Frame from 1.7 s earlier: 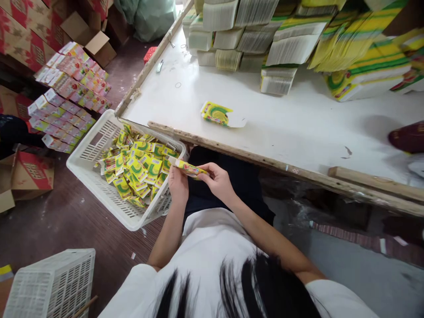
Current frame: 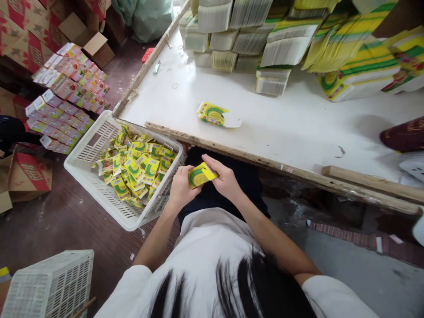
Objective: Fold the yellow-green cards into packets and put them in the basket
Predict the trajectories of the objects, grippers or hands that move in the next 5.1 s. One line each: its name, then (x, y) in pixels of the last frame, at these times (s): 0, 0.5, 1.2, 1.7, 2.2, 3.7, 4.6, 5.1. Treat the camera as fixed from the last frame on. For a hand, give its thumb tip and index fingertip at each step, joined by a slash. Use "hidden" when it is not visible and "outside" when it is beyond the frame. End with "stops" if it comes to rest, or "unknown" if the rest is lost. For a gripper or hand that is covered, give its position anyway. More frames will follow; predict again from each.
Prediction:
yellow-green card packet: hidden hidden (212, 113) (175, 162) (183, 165) (197, 176) (138, 160) hidden
small stack of flat yellow-green cards: (214, 114) (214, 114) (214, 114) (214, 114) (214, 114) (214, 114) (214, 114) (212, 129)
left hand: (201, 186)/(194, 169) (201, 184)/(196, 167) (166, 173)/(156, 164) (169, 157)/(177, 151) (179, 166)/(181, 165) (201, 186)/(193, 165) (160, 171)/(129, 161) (172, 174)/(165, 165)
right hand: (205, 176)/(198, 157) (202, 181)/(196, 177) (219, 123)/(217, 119) (187, 175)/(192, 172) (189, 175)/(193, 169) (202, 174)/(191, 162) (202, 134)/(205, 114) (214, 139)/(209, 123)

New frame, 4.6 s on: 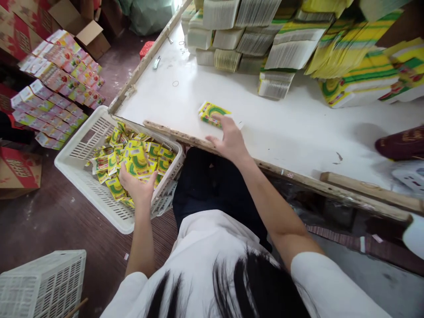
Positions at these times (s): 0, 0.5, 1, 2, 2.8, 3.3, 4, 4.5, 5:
yellow-green card packet: hidden hidden (217, 128) (188, 172) (201, 183) (196, 177) (157, 164) hidden hidden
yellow-green card packet: hidden hidden hidden hidden hidden hidden hidden (216, 125) (173, 171)
small stack of flat yellow-green cards: (215, 115) (214, 130) (218, 131) stops
left hand: (159, 172)/(127, 161) (172, 176)/(165, 166) (190, 178)/(187, 169) (179, 172)/(177, 166) (202, 191)/(200, 175) (198, 187)/(191, 171) (165, 176)/(148, 161) (187, 179)/(181, 166) (152, 161)/(170, 162)
right hand: (204, 136)/(209, 115) (215, 141)/(210, 123) (228, 139)/(226, 128) (203, 173)/(198, 172) (198, 176)/(189, 165) (202, 179)/(194, 163) (208, 149)/(210, 133) (224, 137)/(229, 126) (180, 194)/(182, 177)

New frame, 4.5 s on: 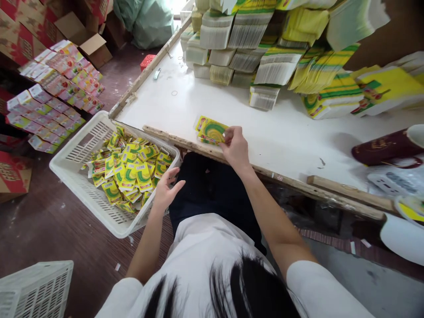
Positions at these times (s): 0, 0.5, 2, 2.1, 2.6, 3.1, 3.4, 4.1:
yellow-green card packet: (213, 130) (174, 170) (190, 178) (191, 174) (195, 177) (148, 172) (131, 162) (131, 162)
yellow-green card packet: hidden hidden hidden hidden hidden (213, 133) (211, 133) (186, 173)
left hand: (185, 181)/(180, 168) (152, 162)/(169, 163) (195, 186)/(185, 168) (192, 186)/(185, 171) (196, 188)/(192, 170) (162, 174)/(147, 163) (195, 181)/(187, 165) (180, 171)/(179, 170)
right hand: (220, 142)/(225, 132) (178, 195)/(181, 179) (197, 179)/(185, 170) (201, 176)/(190, 165) (198, 185)/(192, 180) (221, 143)/(222, 132) (216, 148)/(223, 132) (195, 178)/(194, 176)

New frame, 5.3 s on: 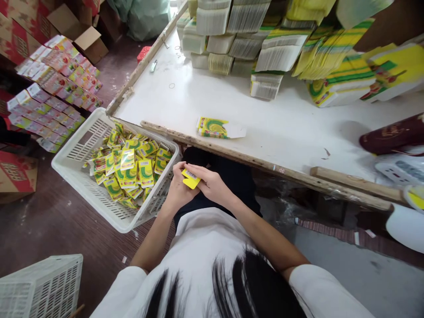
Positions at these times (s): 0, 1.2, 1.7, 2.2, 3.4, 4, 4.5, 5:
yellow-green card packet: (191, 179) (135, 160) stops
yellow-green card packet: hidden (213, 125) (169, 166) (180, 165) (198, 178) (196, 173) stops
left hand: (197, 184)/(185, 163) (170, 175)/(160, 164) (158, 157)/(173, 149) (174, 166)/(172, 163) (202, 187)/(195, 167) (195, 184)/(188, 167) stops
right hand: (196, 179)/(184, 165) (222, 131)/(222, 126) (179, 188)/(183, 177) (197, 169)/(195, 170) (193, 174)/(186, 164) (202, 173)/(193, 157) (203, 179)/(196, 173) (204, 179)/(199, 174)

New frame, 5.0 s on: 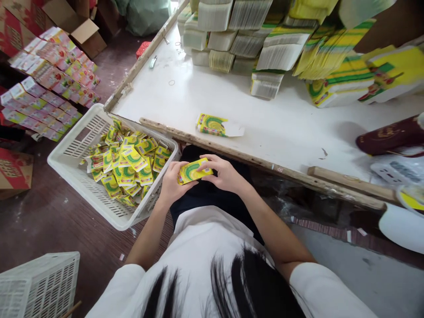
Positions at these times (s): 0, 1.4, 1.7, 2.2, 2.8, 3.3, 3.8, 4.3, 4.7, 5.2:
yellow-green card packet: (195, 170) (133, 157) (133, 157) (133, 157) (133, 157) (133, 157) (133, 157) hidden hidden hidden
yellow-green card packet: hidden (167, 169) (182, 166) (191, 172) (196, 179) (189, 170) (188, 166) (134, 156) stops
yellow-green card packet: hidden hidden hidden hidden hidden hidden hidden (215, 122) (175, 162) (183, 161)
left hand: (197, 182)/(189, 164) (147, 160)/(169, 158) (174, 164)/(174, 164) (198, 182)/(190, 162) (200, 185)/(195, 167) (192, 178)/(186, 163) (192, 174)/(184, 158) (167, 170)/(159, 161) (174, 159)/(181, 145) (173, 161)/(180, 159)
right hand: (204, 177)/(199, 172) (172, 194)/(178, 175) (191, 170)/(194, 170) (194, 172)/(192, 157) (193, 177)/(189, 155) (194, 177)/(186, 161) (192, 171)/(187, 153) (223, 134)/(224, 122) (187, 176)/(189, 158) (187, 170)/(190, 167)

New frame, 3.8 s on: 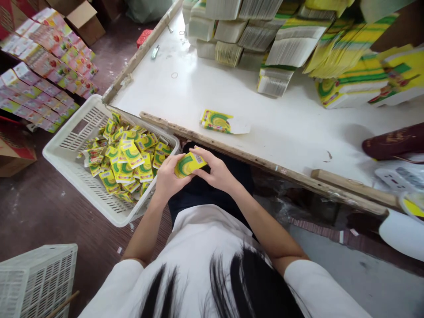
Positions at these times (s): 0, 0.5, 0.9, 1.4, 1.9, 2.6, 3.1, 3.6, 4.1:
yellow-green card packet: (189, 164) (132, 152) stops
yellow-green card packet: hidden (218, 119) (176, 160) (184, 159) (191, 172) (198, 173) (192, 165) (194, 172) (193, 170)
left hand: (193, 172)/(186, 156) (167, 168)/(159, 158) (175, 158)/(183, 142) (174, 159)/(181, 156) (201, 184)/(194, 160) (204, 180)/(195, 165) (194, 173)/(189, 158) (199, 182)/(196, 162) (195, 179)/(194, 159)
right hand: (194, 170)/(189, 151) (226, 132)/(227, 119) (188, 175)/(191, 156) (189, 169)/(191, 165) (197, 172)/(188, 171) (199, 167)/(188, 151) (190, 177)/(192, 146) (200, 178)/(191, 176) (193, 178)/(187, 170)

